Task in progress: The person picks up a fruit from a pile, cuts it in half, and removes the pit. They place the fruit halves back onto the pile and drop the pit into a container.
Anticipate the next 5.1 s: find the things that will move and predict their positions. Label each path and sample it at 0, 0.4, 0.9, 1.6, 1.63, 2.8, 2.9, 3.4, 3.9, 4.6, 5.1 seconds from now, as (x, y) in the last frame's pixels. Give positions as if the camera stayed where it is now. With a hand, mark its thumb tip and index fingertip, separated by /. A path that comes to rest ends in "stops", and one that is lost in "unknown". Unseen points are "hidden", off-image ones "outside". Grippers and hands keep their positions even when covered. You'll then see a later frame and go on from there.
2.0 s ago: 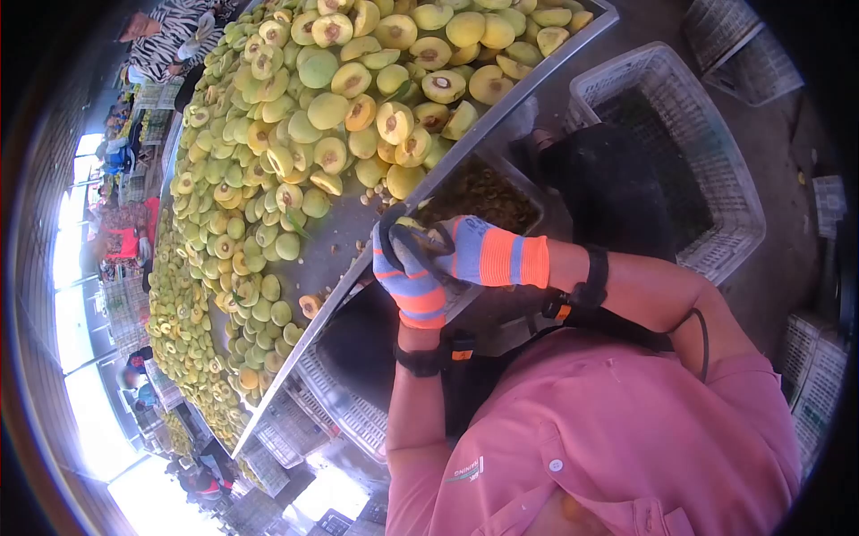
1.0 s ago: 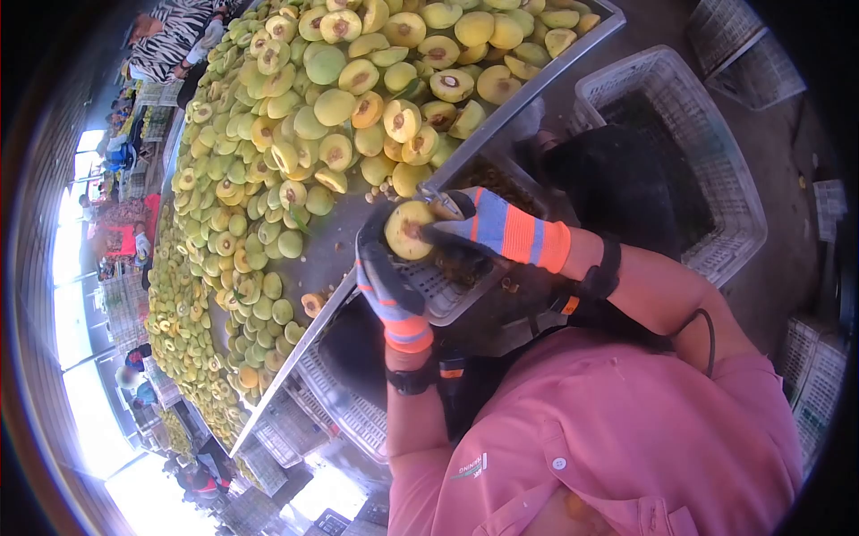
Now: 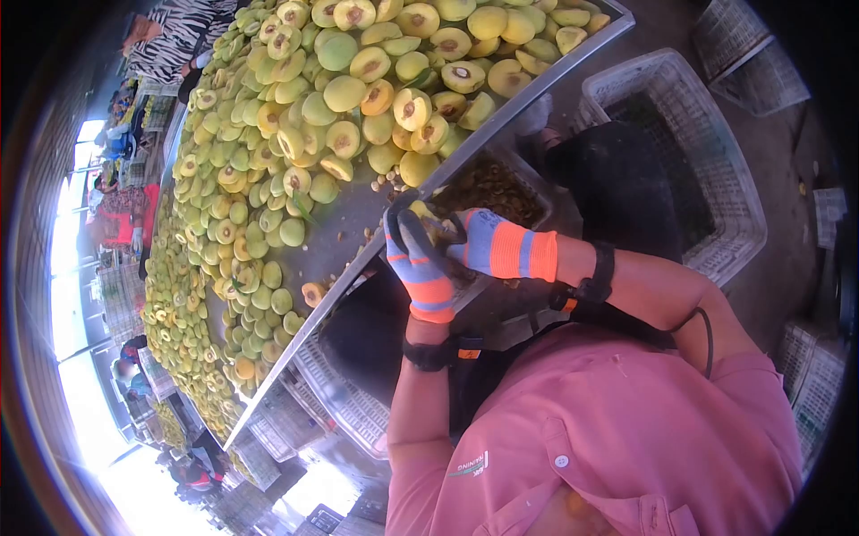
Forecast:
wooden-handled pitting knife: (443, 230) (452, 238) (452, 240) (457, 251) (456, 253) (453, 250) (450, 255) (438, 264) (421, 241) (431, 245) (433, 246)
yellow-green peach half: (421, 218) (418, 225) (419, 227) (414, 241) (413, 243) hidden hidden hidden hidden hidden hidden
yellow-green peach half: hidden hidden hidden hidden hidden hidden hidden (264, 290) (381, 253) (405, 246) (409, 238)
left hand: (418, 213)/(411, 197) (425, 219)/(420, 201) (430, 225)/(426, 208) (427, 231)/(428, 218) (426, 234)/(426, 219) (285, 327)/(263, 328) (290, 309)/(268, 313) (277, 304)/(268, 288) (388, 286)/(372, 274) (385, 239)/(392, 222) (394, 235)/(399, 219)
right hand: (448, 254)/(449, 244) (467, 285)/(461, 267) (453, 263)/(454, 258) (459, 270)/(452, 260) (459, 272)/(451, 261) (460, 272)/(470, 249) (458, 275)/(466, 252) (449, 286)/(443, 267) (431, 262)/(423, 247) (436, 269)/(437, 252) (436, 275)/(433, 259)

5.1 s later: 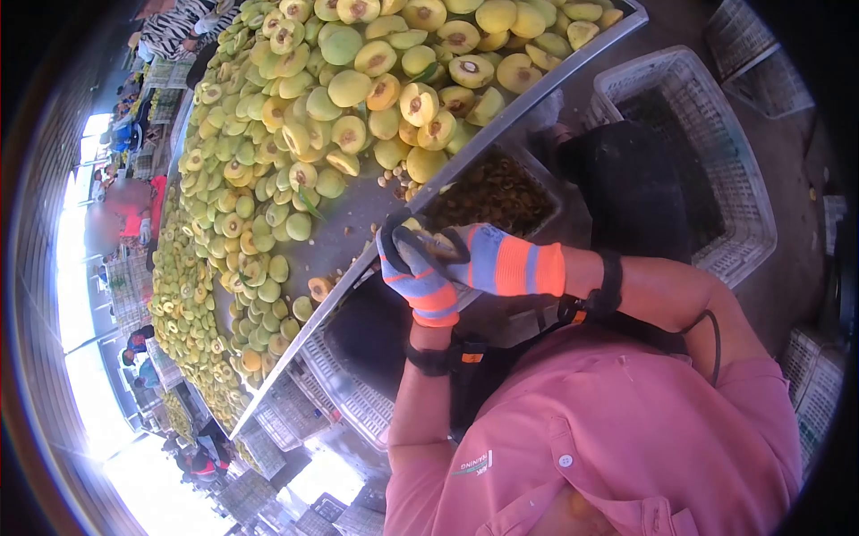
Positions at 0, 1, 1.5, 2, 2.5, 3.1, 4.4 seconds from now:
wooden-handled pitting knife: (439, 245) (466, 255) (476, 260) (471, 266) (455, 287) (456, 256) (454, 285)
yellow-green peach half: (415, 237) (436, 249) (442, 254) (445, 259) (421, 289) hidden hidden
left hand: (400, 233)/(405, 217) (439, 250)/(440, 226) (451, 258)/(452, 234) (444, 250)/(451, 236) (408, 295)/(404, 270) (276, 287)/(262, 284) (290, 269)/(261, 263)
right hand: (441, 274)/(439, 258) (472, 281)/(475, 277) (487, 282)/(488, 276) (485, 287)/(480, 284) (473, 314)/(468, 326) (457, 274)/(455, 276) (463, 300)/(454, 285)

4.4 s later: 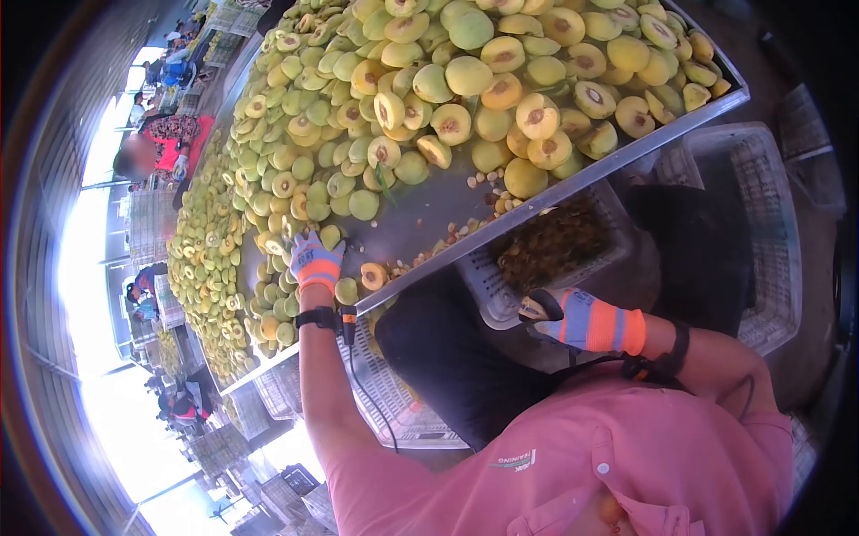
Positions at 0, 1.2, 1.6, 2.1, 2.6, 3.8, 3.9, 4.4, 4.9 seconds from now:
wooden-handled pitting knife: (530, 310) (556, 242) (543, 249) (540, 254) (550, 264) (554, 270) (548, 271) (565, 317) (579, 296)
yellow-green peach half: hidden (529, 236) (517, 238) (525, 237) (528, 242) (525, 264) (526, 270) (536, 318) (547, 268)
left hand: (342, 246)/(310, 233) (549, 259)/(536, 220) (530, 244)/(515, 217) (524, 229)/(523, 217) (539, 239)/(536, 221) (516, 242)/(525, 234) (517, 235)/(520, 224) (555, 309)/(553, 286) (565, 258)/(557, 253)
right hand: (537, 327)/(529, 309) (557, 271)/(546, 244) (542, 278)/(534, 258) (539, 282)/(531, 265) (542, 287)/(532, 275) (559, 295)/(557, 288) (545, 291)/(535, 277) (555, 350)/(538, 335) (568, 320)/(561, 312)

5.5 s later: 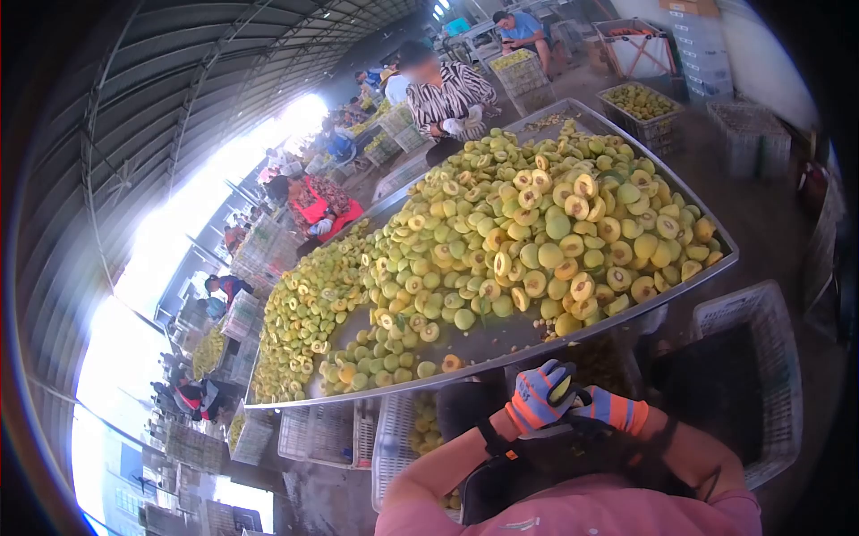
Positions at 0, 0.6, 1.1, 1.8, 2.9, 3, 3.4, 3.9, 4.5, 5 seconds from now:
wooden-handled pitting knife: (578, 398) (584, 383) (590, 384) (581, 393) (570, 366) (570, 369) (565, 357) (576, 351) (572, 369) (582, 376)
yellow-green peach half: (560, 389) (570, 359) (580, 364) (577, 375) hidden hidden hidden hidden hidden hidden
yellow-green peach half: hidden hidden hidden hidden hidden hidden hidden hidden (539, 356) (563, 375)
left hand: (572, 390)/(573, 372) (585, 354)/(584, 351) (586, 366)/(590, 352) (581, 373)/(592, 372) (418, 407)/(410, 403) (423, 411)/(416, 409) (425, 345)/(429, 344) (440, 328)/(424, 320) (552, 364)/(551, 351) (577, 382)/(572, 374)
right hand: (564, 417)/(557, 414) (575, 397)/(570, 396) (592, 407)/(579, 406) (583, 406)/(577, 415) (565, 378)/(564, 390) (565, 378)/(562, 389) (559, 365)/(551, 373) (570, 360)/(561, 368) (568, 389)/(564, 395) (575, 392)/(575, 387)

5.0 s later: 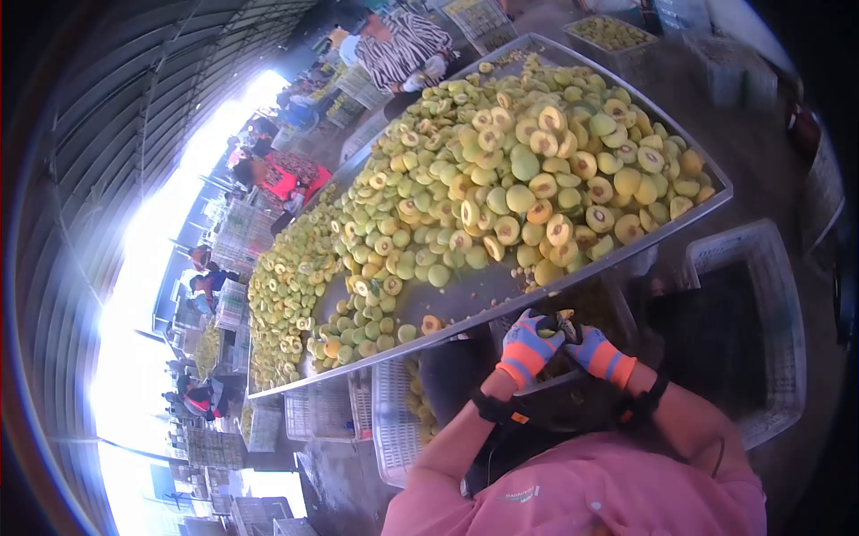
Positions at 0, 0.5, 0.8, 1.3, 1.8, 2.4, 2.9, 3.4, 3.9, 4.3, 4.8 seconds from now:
wooden-handled pitting knife: (569, 328) (565, 315) (562, 320) (577, 300) (562, 325) (560, 328) (558, 333) (567, 327) (565, 337) (571, 345) (565, 320)
yellow-green peach half: (546, 331) (535, 334) (543, 339) (539, 323) (536, 318) (544, 314) (546, 320) (555, 309) (557, 318) (558, 325) (459, 339)
left hand: (563, 337)/(557, 329) (551, 339)/(530, 302) (564, 354)/(548, 302) (551, 326)/(539, 303) (547, 320)/(537, 300) (541, 309)/(540, 296) (543, 313)/(544, 301) (553, 301)/(562, 293) (556, 312)/(564, 306) (555, 321)/(563, 313) (471, 332)/(470, 324)
right hand: (563, 347)/(563, 339) (563, 319)/(557, 334) (554, 337)/(546, 339) (565, 315)/(560, 302) (558, 341)/(557, 333) (553, 345)/(552, 337) (554, 350)/(552, 344) (566, 350)/(562, 348) (565, 362)/(568, 356) (572, 365)/(565, 375) (559, 336)/(554, 344)

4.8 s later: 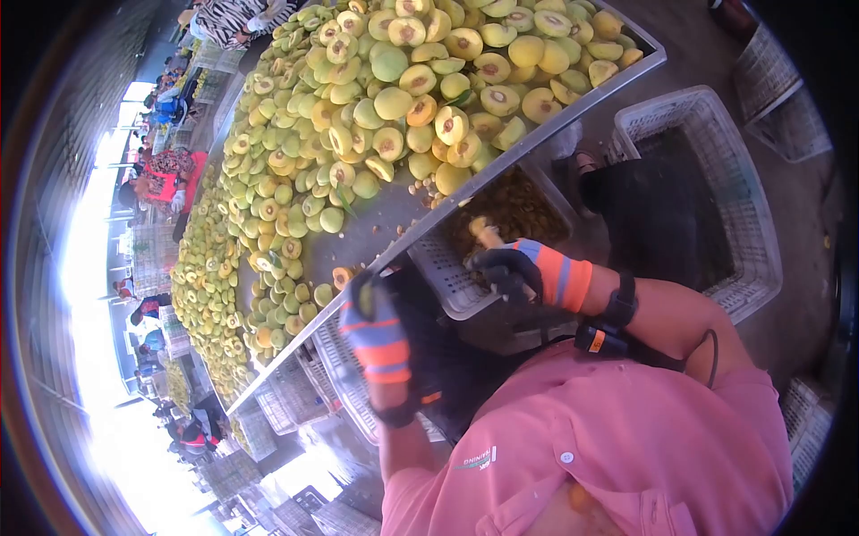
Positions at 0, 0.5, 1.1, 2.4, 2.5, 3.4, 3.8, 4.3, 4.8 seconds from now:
wooden-handled pitting knife: (487, 234) (494, 210) (487, 213) (477, 235) (476, 233) (477, 249) (478, 245) (492, 269) (491, 300)
yellow-green peach half: hidden hidden (355, 162) (438, 231) (440, 229) (452, 247) (459, 239) (458, 261) (469, 281)
left hand: (376, 284)/(373, 274) (331, 146)/(319, 144) (366, 154)/(335, 155) (428, 227)/(424, 216) (428, 225)/(427, 214) (447, 229)/(458, 220) (457, 223)/(461, 214) (462, 248)/(472, 226) (467, 272)/(481, 263)
right hand: (485, 256)/(482, 267) (481, 228)/(475, 239) (480, 228)/(467, 233) (475, 259)/(472, 246) (474, 258)/(471, 244) (474, 277)/(482, 272) (475, 272)/(479, 265) (490, 299)/(491, 299) (496, 319)/(484, 332)

